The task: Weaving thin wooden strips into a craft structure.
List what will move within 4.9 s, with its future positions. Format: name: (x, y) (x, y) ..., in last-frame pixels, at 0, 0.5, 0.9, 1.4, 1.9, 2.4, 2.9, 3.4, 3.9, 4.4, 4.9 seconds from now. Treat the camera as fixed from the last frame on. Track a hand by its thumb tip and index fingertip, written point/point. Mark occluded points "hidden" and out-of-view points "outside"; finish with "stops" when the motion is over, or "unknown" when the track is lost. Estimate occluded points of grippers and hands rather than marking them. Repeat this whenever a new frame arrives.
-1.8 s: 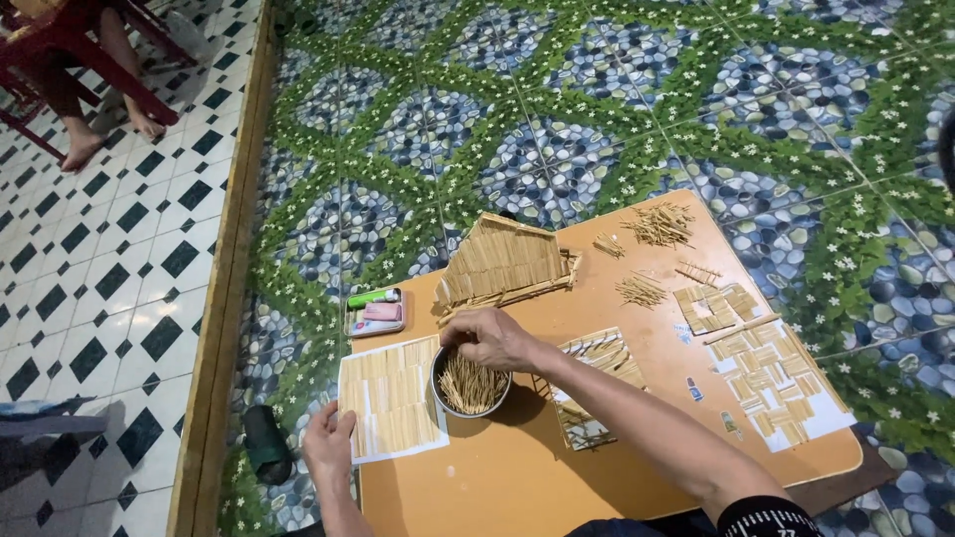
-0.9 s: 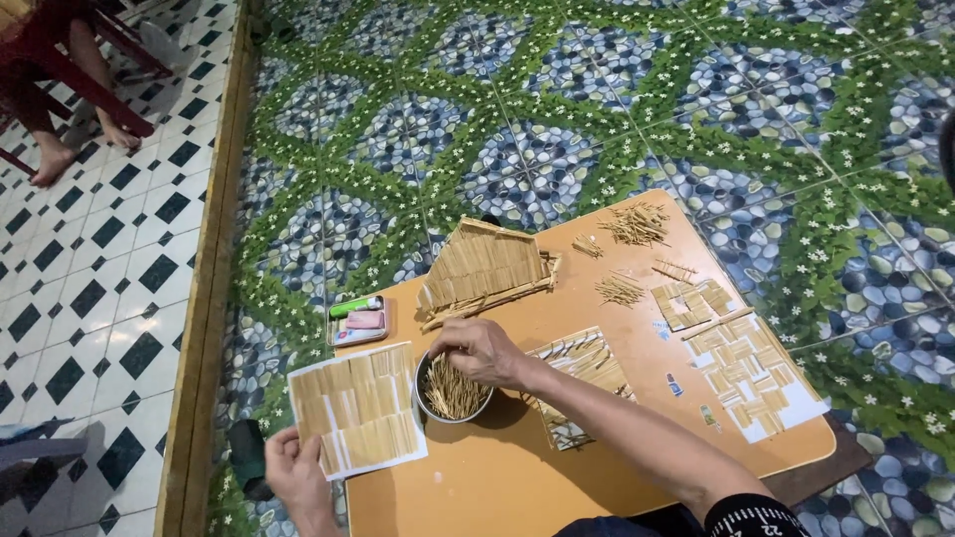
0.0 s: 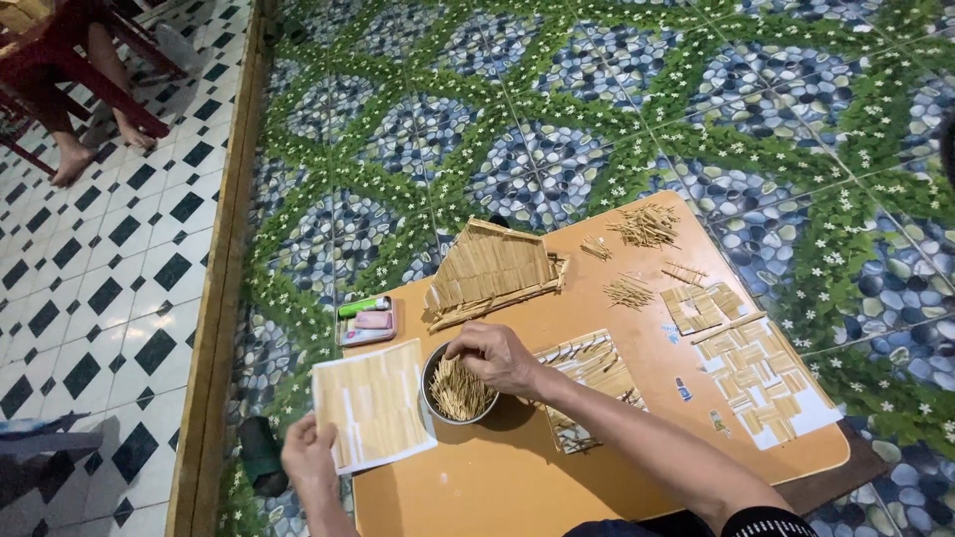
white paper sheet covered with rows of wooden strips: (373, 406) (410, 405) stops
square woven stick structure with upright pegs: (589, 389) (589, 389) (589, 389) (589, 389) (589, 389) (583, 371) stops
thin wooden stick: hidden (448, 375) (454, 376) (540, 388) (614, 421) (589, 421) (591, 421) (595, 421) (594, 420) (594, 419) hidden
left hand: (329, 430)/(317, 418) (443, 397)/(439, 385) (462, 394)/(459, 389) (500, 431)/(501, 419) (573, 446)/(576, 444) (561, 437)/(563, 427) (578, 434)/(581, 422) (581, 431)/(583, 420) (577, 435)/(571, 416) stops
right hand: (469, 358)/(451, 360) (465, 366)/(448, 362) (462, 368)/(451, 365) (584, 369)/(576, 364) (658, 414)/(654, 394) (609, 420)/(603, 396) (597, 412)/(598, 410) (596, 411)/(601, 412) (603, 396)/(602, 402) (604, 392)/(601, 404) (608, 401)/(618, 415)

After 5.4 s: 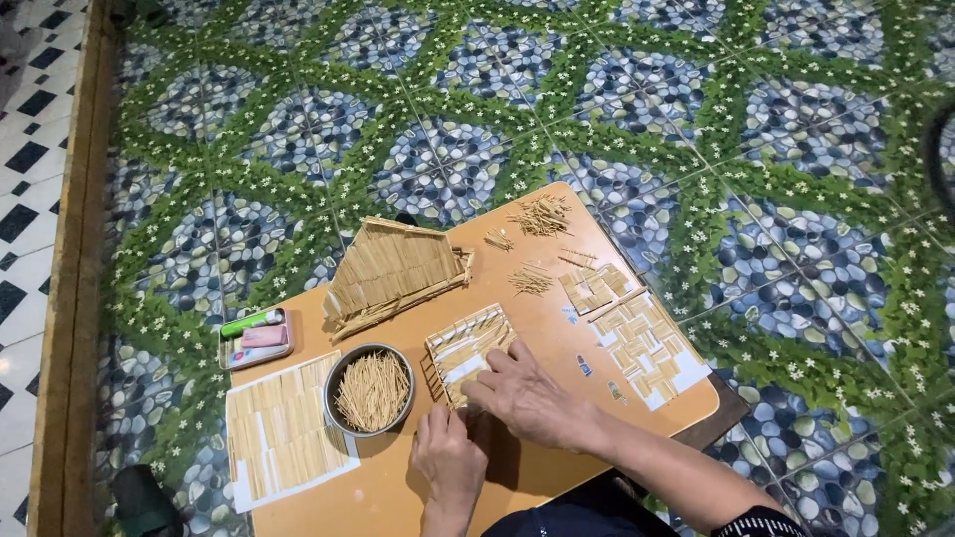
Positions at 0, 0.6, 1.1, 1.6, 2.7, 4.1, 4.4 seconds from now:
left hand: (459, 428)/(460, 421) (478, 414)/(470, 416) (480, 418)/(473, 415) (480, 417)/(473, 414) (487, 415)/(476, 416) (474, 416)/(475, 406) (465, 417)/(466, 409)
right hand: (483, 401)/(473, 393) (494, 404)/(487, 397) (507, 404)/(499, 399) (513, 400)/(508, 394) (517, 400)/(514, 404) (501, 402)/(493, 397) (530, 372)/(531, 355)

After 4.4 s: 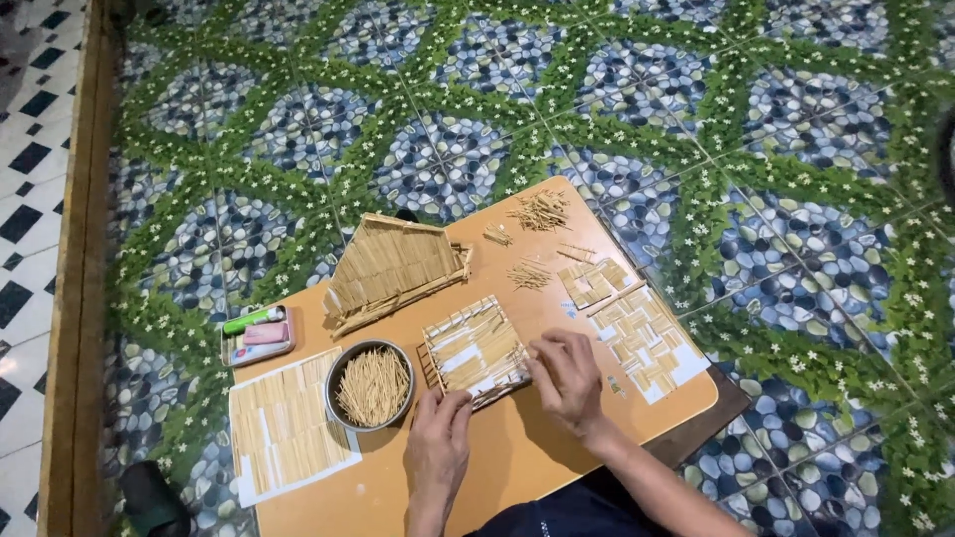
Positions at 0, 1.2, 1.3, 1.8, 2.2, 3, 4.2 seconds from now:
square woven stick structure with upright pegs: (476, 355) (491, 387) (491, 387) (491, 388) (489, 383) (482, 365) (474, 358)
left hand: (467, 409)/(468, 400) (466, 452)/(432, 397) (467, 451)/(432, 398) (467, 452)/(433, 399) (466, 447)/(434, 396) (466, 420)/(441, 384) (468, 419)/(467, 395)
right hand: (531, 363)/(531, 346) (551, 386)/(541, 363) (552, 387)/(541, 364) (552, 390)/(542, 365) (549, 388)/(539, 363) (536, 379)/(528, 353) (497, 395)/(493, 387)

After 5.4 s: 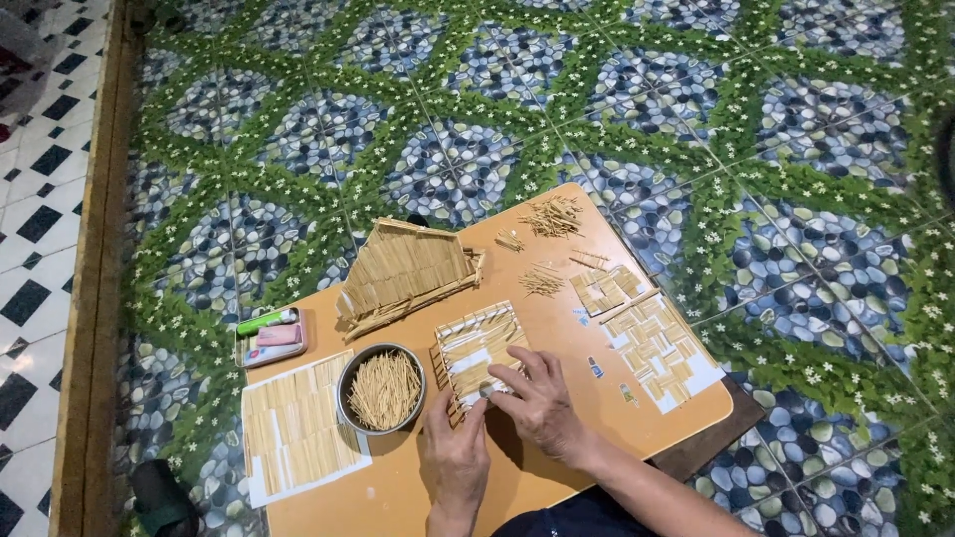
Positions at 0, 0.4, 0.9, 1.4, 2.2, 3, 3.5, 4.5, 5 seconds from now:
thin wooden stick: hidden hidden hidden hidden hidden hidden hidden (439, 388) (496, 417)
left hand: (479, 421)/(484, 402) (467, 424)/(469, 407) (469, 431)/(472, 402) (471, 429)/(469, 403) (471, 424)/(467, 403) (468, 427)/(472, 398) (476, 423)/(469, 395) (459, 435)/(439, 427) (478, 431)/(477, 424)
right hand: (492, 396)/(490, 391) (474, 397)/(471, 393) (379, 378)/(384, 376) (373, 379)/(380, 376) (369, 372)/(375, 374) (371, 363)/(380, 376) (371, 376)/(379, 383) (456, 373)/(466, 374) (514, 416)/(520, 415)

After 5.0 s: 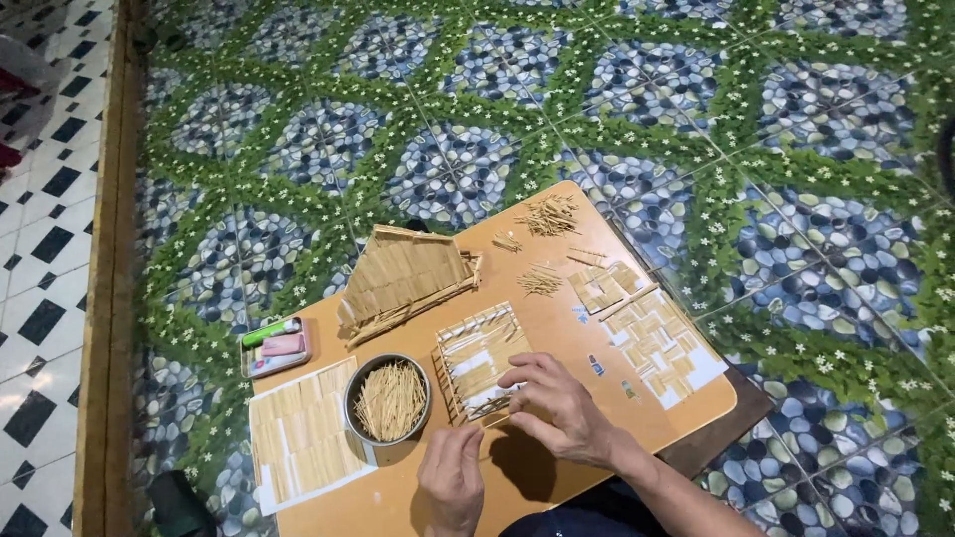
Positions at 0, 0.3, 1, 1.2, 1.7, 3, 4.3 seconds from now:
left hand: (478, 435)/(476, 428) (480, 432)/(480, 427) (485, 424)/(472, 400) (486, 423)/(476, 399) (487, 418)/(486, 406) stops
right hand: (512, 419)/(519, 419) (505, 422)/(513, 418) (521, 395)/(526, 395) (521, 395)/(525, 395) (521, 399)/(526, 400) (523, 387)/(530, 395) (534, 384)/(529, 395)

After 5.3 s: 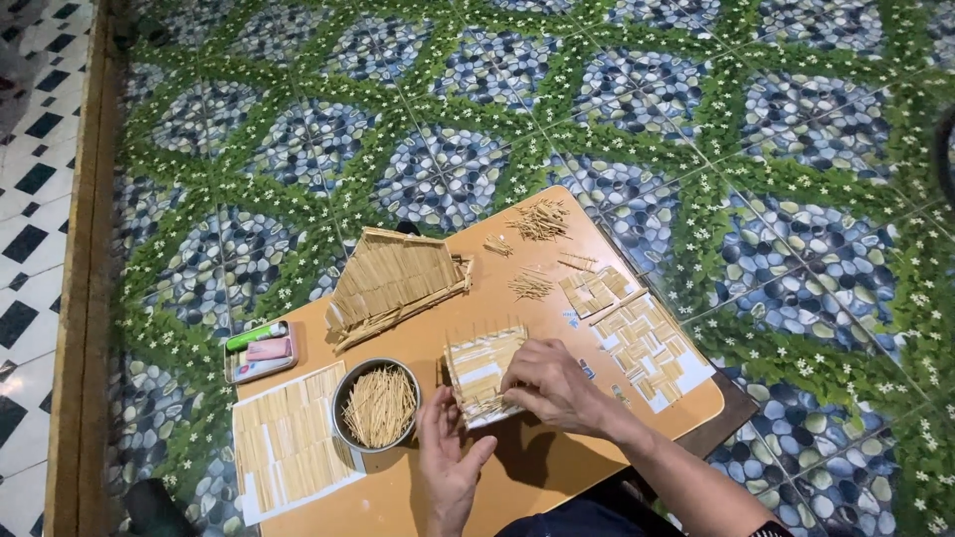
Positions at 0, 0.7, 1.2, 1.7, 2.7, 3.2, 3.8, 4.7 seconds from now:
square woven stick structure with upright pegs: (491, 376) (488, 399) stops
left hand: (491, 443)/(445, 389) (490, 453)/(443, 401) (489, 454)/(445, 404) (490, 455)/(442, 405) (483, 453)/(439, 406) (477, 455)/(432, 410) (479, 456)/(435, 409) (486, 458)/(439, 410)
right hand: (504, 400)/(509, 397) (506, 414)/(506, 416) (510, 413)/(504, 414) (512, 416)/(506, 419) (521, 406)/(491, 386) (519, 410)/(495, 387) (517, 414)/(497, 391) (511, 421)/(494, 400)

